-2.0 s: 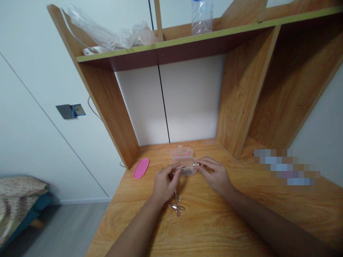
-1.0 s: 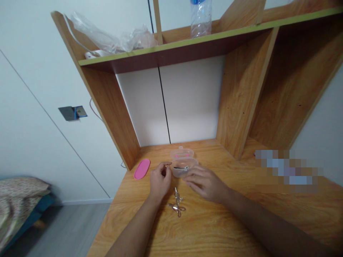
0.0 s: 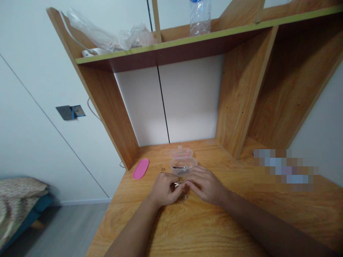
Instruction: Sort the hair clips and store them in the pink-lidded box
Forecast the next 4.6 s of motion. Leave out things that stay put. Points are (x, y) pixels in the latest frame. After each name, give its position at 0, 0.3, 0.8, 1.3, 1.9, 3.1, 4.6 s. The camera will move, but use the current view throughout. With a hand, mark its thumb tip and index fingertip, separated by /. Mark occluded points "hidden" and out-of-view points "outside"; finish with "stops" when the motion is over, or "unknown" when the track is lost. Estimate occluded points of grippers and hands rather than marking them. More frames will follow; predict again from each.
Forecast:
metal bow-shaped hair clip: (178, 184) (172, 169) (167, 162) (164, 161) (173, 164) (183, 176) hidden
gold metal hair clip: (184, 198) (184, 198) (181, 198) (183, 203) (190, 169) (188, 173) hidden
left hand: (184, 184)/(179, 193) (171, 171)/(168, 184) (166, 165)/(174, 172) (163, 162)/(169, 162) (175, 167)/(177, 171) (190, 182)/(188, 179) (160, 169)/(164, 168)
right hand: (188, 183)/(185, 185) (187, 189)/(178, 184) (184, 196)/(175, 191) (185, 203)/(175, 192) (192, 171)/(191, 168) (189, 175)/(192, 172) (198, 161)/(193, 159)

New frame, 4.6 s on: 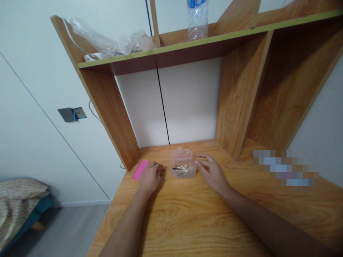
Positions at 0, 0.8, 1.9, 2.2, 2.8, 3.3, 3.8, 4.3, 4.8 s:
pink oval lid insert: (140, 169) (140, 169) (140, 169) (141, 168) (159, 157) (184, 161) (181, 162) (183, 164) (182, 165)
left hand: (159, 170)/(164, 169) (164, 171)/(167, 169) (164, 172)/(166, 171) (151, 165)/(151, 161) (161, 164)/(158, 155) (178, 173)/(175, 160) (176, 173)/(170, 157) (176, 174)/(173, 160) (176, 174)/(174, 161)
right hand: (197, 162)/(192, 160) (198, 161)/(193, 159) (198, 161)/(192, 160) (198, 161)/(193, 160) (195, 165)/(191, 158) (195, 166)/(190, 163) (190, 168)/(186, 165) (190, 170)/(186, 167) (189, 174)/(185, 160)

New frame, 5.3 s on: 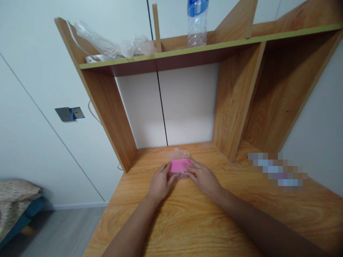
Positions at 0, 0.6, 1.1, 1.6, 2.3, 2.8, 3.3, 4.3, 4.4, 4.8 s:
small black hair ties: (162, 174) (162, 174) (162, 174) hidden hidden (168, 169) (184, 186) stops
right hand: (187, 173)/(183, 164) (188, 170)/(183, 164) (189, 169)/(183, 163) (192, 165)/(187, 159) (194, 168)/(188, 165) (190, 182)/(187, 178) (185, 189)/(182, 177) (187, 185)/(185, 182) stops

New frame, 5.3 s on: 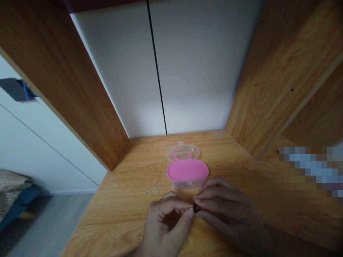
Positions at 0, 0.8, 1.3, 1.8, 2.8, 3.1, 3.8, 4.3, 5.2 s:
small black hair ties: (196, 208) (197, 213) (199, 216) (201, 224) (201, 222) (202, 223) (203, 172) (202, 169) (200, 170)
left hand: (190, 211)/(196, 217) (195, 216)/(197, 223) (197, 221)/(202, 225) (200, 228)/(202, 233) (199, 228)/(205, 230) (200, 229)/(206, 229) (175, 191)/(179, 174) (179, 191)/(183, 176) (168, 187)/(174, 173)
right hand: (199, 214)/(195, 207) (201, 214)/(193, 206) (201, 219)/(194, 213) (205, 224)/(200, 222) (206, 229)/(197, 216) (206, 228)/(199, 219) (204, 175)/(203, 174) (204, 172)/(203, 171) (213, 171)/(208, 167)

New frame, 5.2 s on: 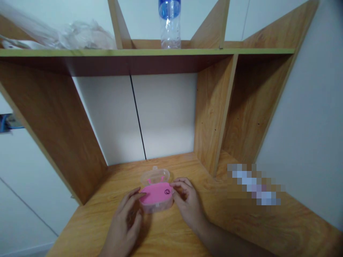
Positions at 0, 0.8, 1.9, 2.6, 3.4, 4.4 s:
small pale hair tie: hidden hidden hidden (151, 221) (152, 219) (153, 212)
left hand: (138, 210)/(144, 196) (130, 215)/(126, 218) (131, 206)/(130, 211) (147, 221)/(151, 218) (152, 225)/(157, 219) (147, 218)/(147, 216)
right hand: (173, 190)/(170, 187) (176, 185)/(173, 184) (176, 187)/(171, 187) (158, 220)/(154, 218) (159, 220)/(155, 219) (163, 207)/(164, 208)

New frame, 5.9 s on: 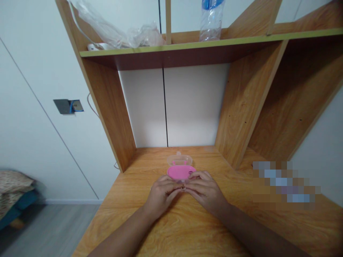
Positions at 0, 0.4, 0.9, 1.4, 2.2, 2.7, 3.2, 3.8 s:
clear plastic box with hinged lid: (181, 173) (181, 173) (181, 173) (181, 173) (178, 179) (181, 175) stops
small pale hair tie: (183, 188) (184, 187) (183, 183) (172, 174) (170, 174) (174, 169) stops
left hand: (182, 191)/(186, 186) (182, 191)/(186, 187) (179, 186)/(183, 183) (171, 173)/(170, 174) (162, 172)/(166, 172) (159, 183)/(159, 182) (159, 174)/(159, 178) (157, 179)/(158, 182)
right hand: (187, 190)/(182, 187) (187, 189)/(183, 185) (189, 186)/(185, 182) (189, 181)/(188, 165) (188, 185)/(187, 167) (190, 182)/(190, 164) (192, 179)/(193, 163) (193, 178)/(193, 163)

